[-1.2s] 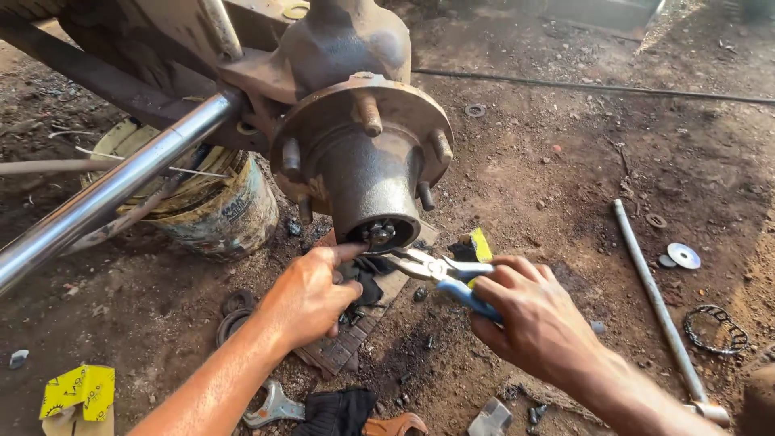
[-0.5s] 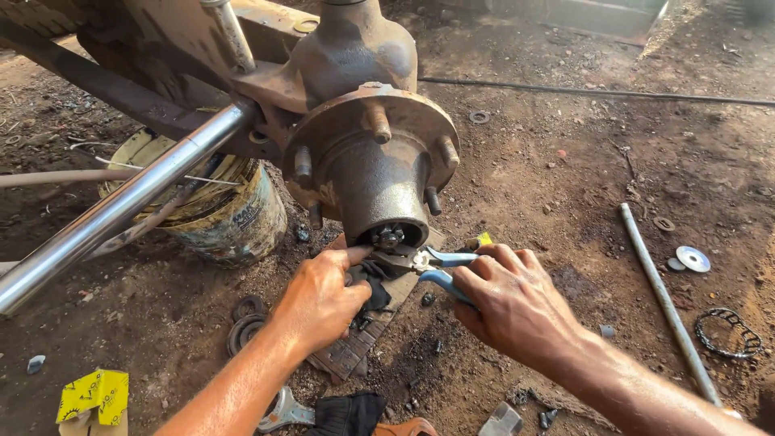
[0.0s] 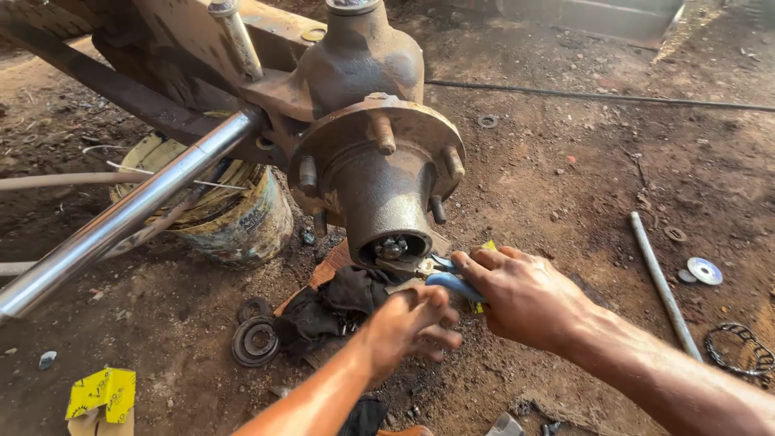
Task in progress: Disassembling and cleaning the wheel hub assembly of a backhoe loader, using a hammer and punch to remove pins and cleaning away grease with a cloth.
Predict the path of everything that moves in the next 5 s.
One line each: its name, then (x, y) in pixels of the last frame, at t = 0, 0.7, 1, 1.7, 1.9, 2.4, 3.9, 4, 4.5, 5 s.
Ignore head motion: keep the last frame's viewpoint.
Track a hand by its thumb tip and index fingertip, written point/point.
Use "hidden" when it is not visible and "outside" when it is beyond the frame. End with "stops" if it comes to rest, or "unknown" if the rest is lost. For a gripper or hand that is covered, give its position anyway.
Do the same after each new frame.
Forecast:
blue-handled pliers: (434, 270) (441, 268) (439, 269) (439, 279) (447, 286) (463, 279) (453, 268) (451, 271) (459, 295) (446, 291)
left hand: (441, 297)/(448, 305) (459, 230)/(482, 242) (454, 227)/(468, 249) (369, 269)/(382, 270) (377, 265)/(385, 266) (396, 265)/(400, 266) (403, 271)/(427, 279) (435, 269)/(454, 280) (495, 269)/(490, 273) (473, 286)/(450, 258)
right hand: (489, 296)/(457, 251) (508, 288)/(489, 283) (498, 283)/(474, 273) (489, 307)/(447, 272) (502, 325)/(459, 293) (513, 310)/(479, 309) (520, 303)/(465, 314) (516, 306)/(466, 315) (505, 331)/(477, 302) (475, 323)/(449, 304)

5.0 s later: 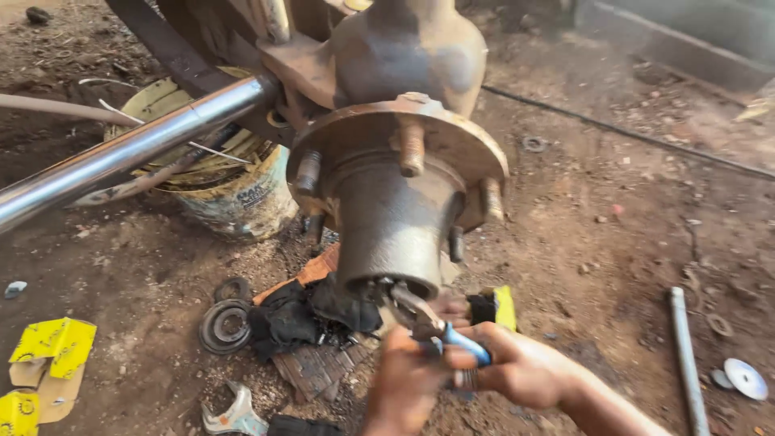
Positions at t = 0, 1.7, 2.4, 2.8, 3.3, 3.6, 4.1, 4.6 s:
heavy steel hammer: hidden (533, 367) (557, 334) (517, 368) (487, 321) (527, 373) (470, 340) (489, 372)
left hand: (467, 347)/(449, 298) (381, 291)/(386, 285) (384, 293)/(395, 296) (387, 291)/(396, 295) (389, 294)/(398, 299) (390, 294)/(399, 304) (389, 297)/(402, 300) (390, 296)/(399, 298)
right hand: (460, 381)/(435, 348) outside/(535, 427) (512, 409)/(497, 423) (489, 435)/(498, 375) (484, 386)/(494, 390) (487, 379)/(493, 344) (474, 387)/(485, 356) (491, 424)/(506, 361)

